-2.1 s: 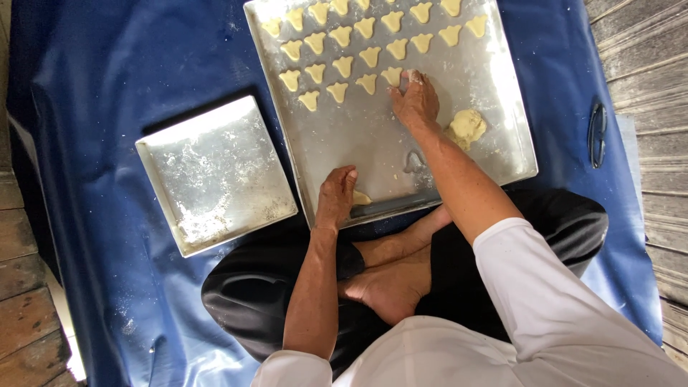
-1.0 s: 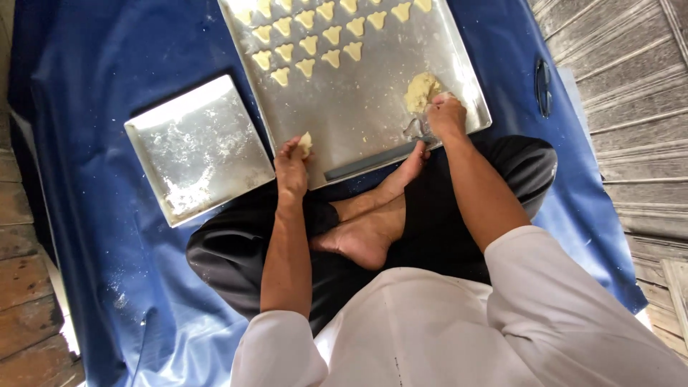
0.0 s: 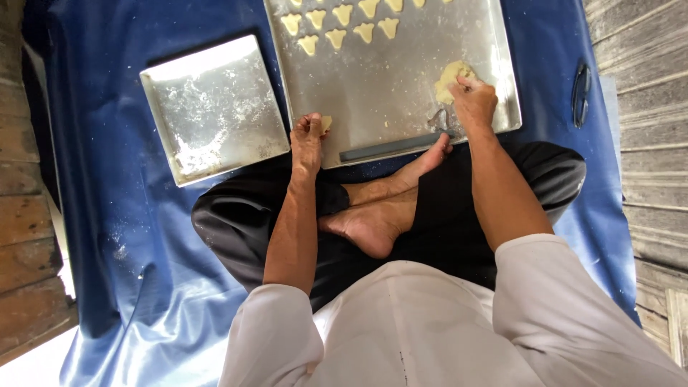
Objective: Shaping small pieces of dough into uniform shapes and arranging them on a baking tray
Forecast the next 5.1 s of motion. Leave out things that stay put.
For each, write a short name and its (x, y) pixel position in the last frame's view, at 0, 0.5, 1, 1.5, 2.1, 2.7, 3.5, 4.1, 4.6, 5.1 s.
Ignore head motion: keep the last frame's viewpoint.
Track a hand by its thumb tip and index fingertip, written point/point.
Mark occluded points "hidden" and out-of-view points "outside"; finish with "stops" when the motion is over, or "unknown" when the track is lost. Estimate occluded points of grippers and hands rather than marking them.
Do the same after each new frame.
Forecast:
small piece of pale dough: (325, 124) (313, 129) (340, 145) hidden hidden (400, 100) (369, 117) (364, 120) (366, 121) (356, 122)
gray rolling pin: (392, 147) (392, 147) (399, 145) (431, 136) (468, 130) stops
left hand: (318, 115)/(323, 120) (313, 123)/(309, 123) (347, 149)/(345, 140) (395, 134)/(402, 127) (420, 108)/(446, 80) (397, 92)/(399, 77) (360, 121)/(361, 111) (358, 122)/(363, 114) (357, 118)/(365, 123) (357, 124)/(360, 120)
right hand: (448, 86)/(457, 78) (451, 97)/(454, 84) (459, 94)/(455, 84) (467, 105)/(472, 90) (462, 91)/(463, 92) (434, 91)/(428, 94) (371, 121)/(375, 110) (364, 120)/(372, 108) (370, 128)/(369, 112) (361, 121)/(362, 109)

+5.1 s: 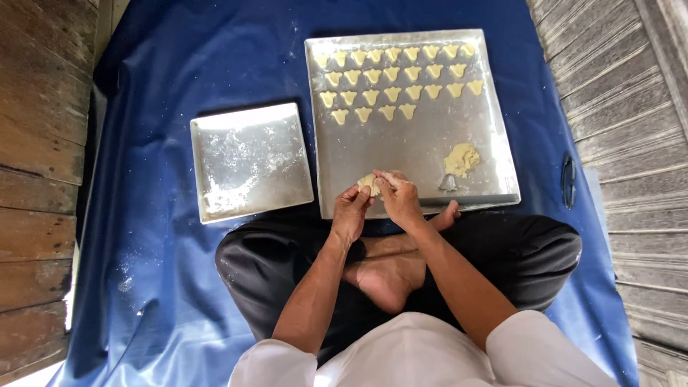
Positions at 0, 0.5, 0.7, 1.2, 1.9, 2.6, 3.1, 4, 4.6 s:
left hand: (369, 186)/(371, 183) (367, 182)/(371, 180) (370, 182)/(368, 178) (365, 177)/(368, 176) (367, 174)/(379, 188) (359, 172)/(365, 174) stops

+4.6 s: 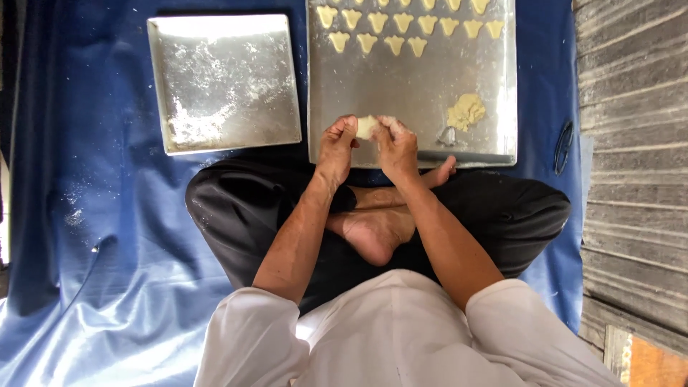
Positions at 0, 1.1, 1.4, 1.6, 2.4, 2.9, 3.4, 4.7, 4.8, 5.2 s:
small piece of pale dough: (365, 127) (362, 121) (363, 123) (362, 128) (364, 131) (363, 122) (366, 121) (349, 124) (350, 126) (357, 119)
left hand: (354, 118)/(364, 123) (353, 122)/(354, 117) (352, 118)/(357, 114) (350, 117)/(356, 114) (354, 121)/(363, 126) (353, 122)/(356, 119) (356, 123)/(358, 118) (340, 120)/(337, 106) (337, 119)/(343, 109) (353, 120)/(354, 114)
right hand: (376, 127)/(374, 122) (369, 122)/(367, 110) (357, 134)/(367, 116) (365, 127)/(375, 117) (365, 134)/(370, 132) (368, 128)/(368, 120) (373, 125)/(375, 117) (411, 134)/(412, 132) (429, 134)/(435, 137) (374, 118)/(370, 110)

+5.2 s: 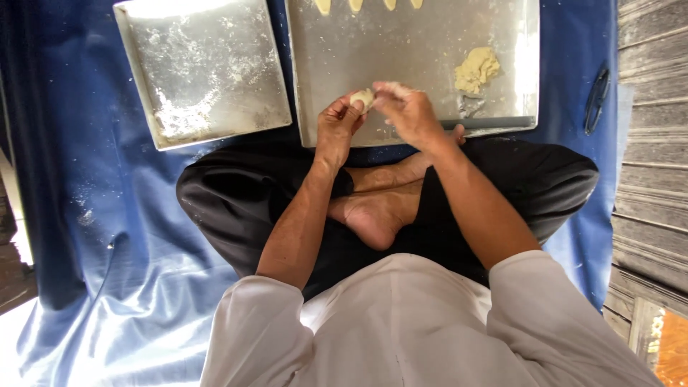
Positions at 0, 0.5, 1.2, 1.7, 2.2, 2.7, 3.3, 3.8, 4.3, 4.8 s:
gray rolling pin: (476, 124) (476, 124) (463, 133) (469, 121) (387, 101) (377, 84) (378, 95) (379, 103) (380, 106) (373, 96)
left hand: (358, 101)/(360, 92) (358, 98)/(363, 95) (366, 106)/(365, 98) (330, 89)/(331, 79) (352, 88)/(344, 73) (340, 64)/(336, 39) (343, 88)/(330, 69) (345, 104)/(330, 83) (346, 109)/(333, 86) (338, 69)/(334, 42)
right hand: (382, 99)/(377, 88) (370, 97)/(369, 101) (479, 130)/(480, 119) (489, 120)/(482, 118) (395, 99)/(392, 93) (385, 61)/(386, 37) (381, 82)/(386, 62) (386, 109)/(391, 84) (386, 116)/(393, 93) (383, 74)/(388, 53)

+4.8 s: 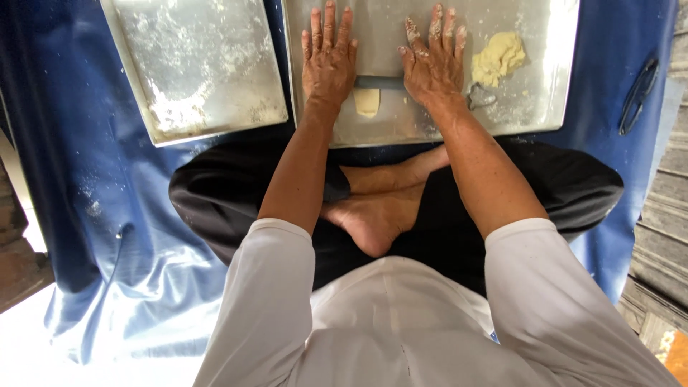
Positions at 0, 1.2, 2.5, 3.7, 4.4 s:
gray rolling pin: (387, 83) (385, 100) (384, 95) (376, 74) (381, 101)
left hand: (351, 43)/(345, 10) (350, 94)/(334, 70) (371, 95)/(353, 52) (340, 42)/(327, 6) (350, 100)/(333, 70)
right hand: (403, 49)/(411, 21) (396, 96)/(407, 66) (389, 81)/(408, 44) (388, 33)/outside (393, 96)/(409, 63)

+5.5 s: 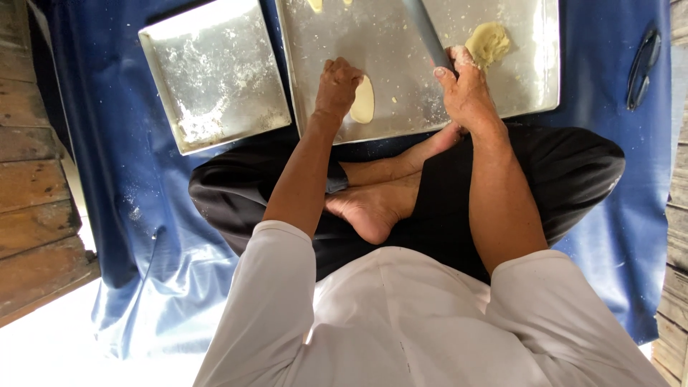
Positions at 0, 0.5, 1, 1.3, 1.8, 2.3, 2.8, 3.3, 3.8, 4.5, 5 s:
small piece of pale dough: (362, 99) (364, 112) (363, 65) (361, 64) (361, 64) (366, 66) (365, 71) stops
gray rolling pin: (435, 48) (440, 56) (430, 48) (405, 68) (385, 75) (425, 48) (402, 49) (397, 71) (380, 82) (380, 66) (382, 72)
left hand: (356, 80)/(360, 80) (359, 106)/(361, 106) (355, 47)/(365, 43) (318, 28)/(320, 18) (333, 53)/(330, 34) (358, 51)/(358, 50) (350, 68)/(348, 69) (338, 52)/(333, 41) (340, 63)/(335, 71) (341, 27)/(332, 3) (342, 49)/(328, 20)
right hand: (443, 73)/(443, 63) (442, 70)/(443, 56) (439, 72)/(442, 55) (417, 74)/(414, 68) (399, 86)/(399, 71) (403, 64)/(409, 64) (383, 71)/(386, 64) (391, 80)/(395, 61) (386, 93)/(385, 73) (393, 31)/(398, 4) (391, 52)/(399, 25)

